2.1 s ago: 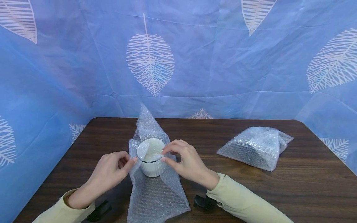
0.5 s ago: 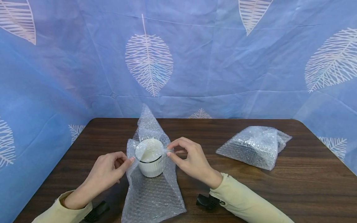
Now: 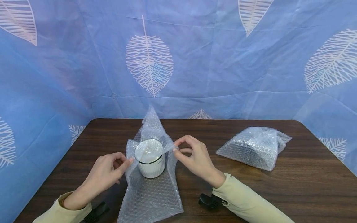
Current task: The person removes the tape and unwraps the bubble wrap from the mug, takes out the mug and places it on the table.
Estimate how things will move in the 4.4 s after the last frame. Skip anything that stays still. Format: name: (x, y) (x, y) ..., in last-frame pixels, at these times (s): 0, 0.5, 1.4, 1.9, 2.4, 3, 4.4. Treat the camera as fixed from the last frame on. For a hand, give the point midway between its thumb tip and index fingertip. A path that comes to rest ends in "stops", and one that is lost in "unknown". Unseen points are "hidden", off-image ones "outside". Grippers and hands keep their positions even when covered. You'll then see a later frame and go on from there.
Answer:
white mug with black rim and handle: (150, 159) (150, 159) (147, 158) (142, 155) stops
clear bubble wrap sheet: (151, 182) (150, 182) (142, 180) (136, 177) (133, 174) (137, 175) (136, 177)
left hand: (136, 163) (130, 164) (123, 161) (116, 157) (112, 157) (108, 161) (116, 157)
right hand: (178, 148) (184, 146) (188, 145) (190, 149) (191, 146) (193, 146) (162, 146)

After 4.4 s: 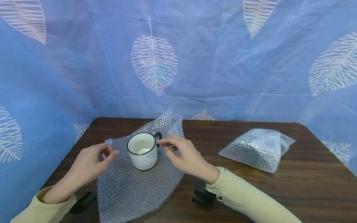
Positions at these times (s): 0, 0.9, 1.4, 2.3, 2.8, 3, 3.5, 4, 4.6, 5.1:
white mug with black rim and handle: (143, 152) (143, 152) (143, 152) (143, 152) (143, 152) (143, 152) (147, 154) (144, 151) (139, 145) (137, 139)
clear bubble wrap sheet: (140, 175) (145, 174) (145, 174) (145, 174) (145, 174) (145, 174) (145, 174) (151, 170) (147, 163) (144, 158)
left hand: (120, 155) (125, 164) (124, 164) (138, 145) (157, 137) (163, 136) (165, 137) (163, 141) (158, 142) (156, 137)
right hand: (165, 145) (167, 134) (162, 133) (172, 135) (184, 137) (188, 139) (195, 144) (197, 147) (194, 154) (192, 156)

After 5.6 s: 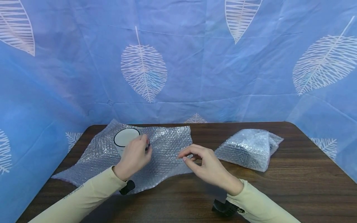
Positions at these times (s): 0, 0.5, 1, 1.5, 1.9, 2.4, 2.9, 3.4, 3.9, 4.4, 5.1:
white mug with black rim and handle: (127, 144) (128, 145) (128, 145) (125, 141) (122, 139) (121, 139) (120, 140) (117, 136) (126, 136) (136, 136) (154, 137)
clear bubble wrap sheet: (126, 161) (122, 163) (122, 163) (128, 167) (122, 170) (120, 171) (114, 170) stops
left hand: (153, 148) (155, 147) (155, 144) (147, 144) (134, 146) (130, 147) (123, 147) (119, 144) (126, 144) (136, 145) (153, 146)
right hand: (185, 159) (187, 157) (188, 157) (189, 157) (188, 159) (189, 159) (191, 159) (191, 159) (195, 160) (200, 161) (206, 161)

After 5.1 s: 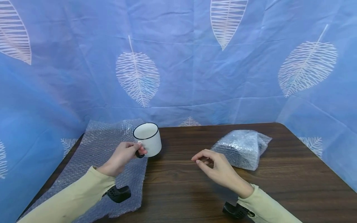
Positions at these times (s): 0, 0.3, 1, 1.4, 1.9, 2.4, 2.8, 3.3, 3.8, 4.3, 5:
white mug with black rim and handle: (148, 139) (154, 141) (162, 146) (164, 146) stops
left hand: (147, 148) (153, 150) (161, 153) (164, 155) (165, 156) (160, 152) (171, 146) (203, 149) (220, 148) (224, 151) (229, 165)
right hand: (198, 161) (200, 161) (203, 162) (206, 162) (217, 158) (235, 150) (242, 149) (252, 148) (258, 146) stops

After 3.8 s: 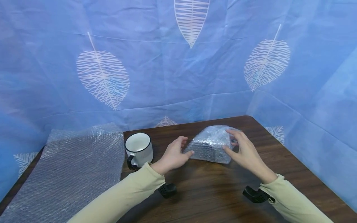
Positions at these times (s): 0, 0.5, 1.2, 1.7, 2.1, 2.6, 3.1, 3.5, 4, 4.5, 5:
clear bubble wrap sheet: (213, 144) (213, 144) (214, 148) (214, 156) (213, 160) (214, 163) (215, 166) (216, 170) (215, 171) (214, 174) (216, 177)
left hand: (195, 145) (199, 148) (204, 161) (213, 174) (222, 182) (211, 164) (210, 155) (211, 157) stops
right hand: (229, 139) (231, 138) (228, 138) (225, 142) (222, 145) (221, 146) (217, 149) (216, 152) (204, 155) (206, 162) (209, 164)

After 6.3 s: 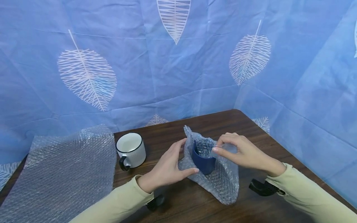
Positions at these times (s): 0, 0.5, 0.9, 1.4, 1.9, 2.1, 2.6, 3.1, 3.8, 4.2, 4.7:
clear bubble wrap sheet: (215, 171) (217, 171) (217, 170) (217, 171) (217, 166) (218, 165) (222, 163) (229, 158) stops
dark blue mug: (204, 159) (204, 159) (204, 159) (204, 159) (204, 159) (204, 159) (209, 155) (217, 152) stops
left hand: (196, 153) (188, 166) (189, 173) (190, 175) (191, 176) (192, 176) (200, 174) (206, 162) (204, 158) (198, 162) (195, 167)
right hand: (221, 152) (228, 158) (229, 156) (233, 145) (242, 132) (245, 131) (252, 130) (262, 132) (247, 135) (229, 132) (217, 132)

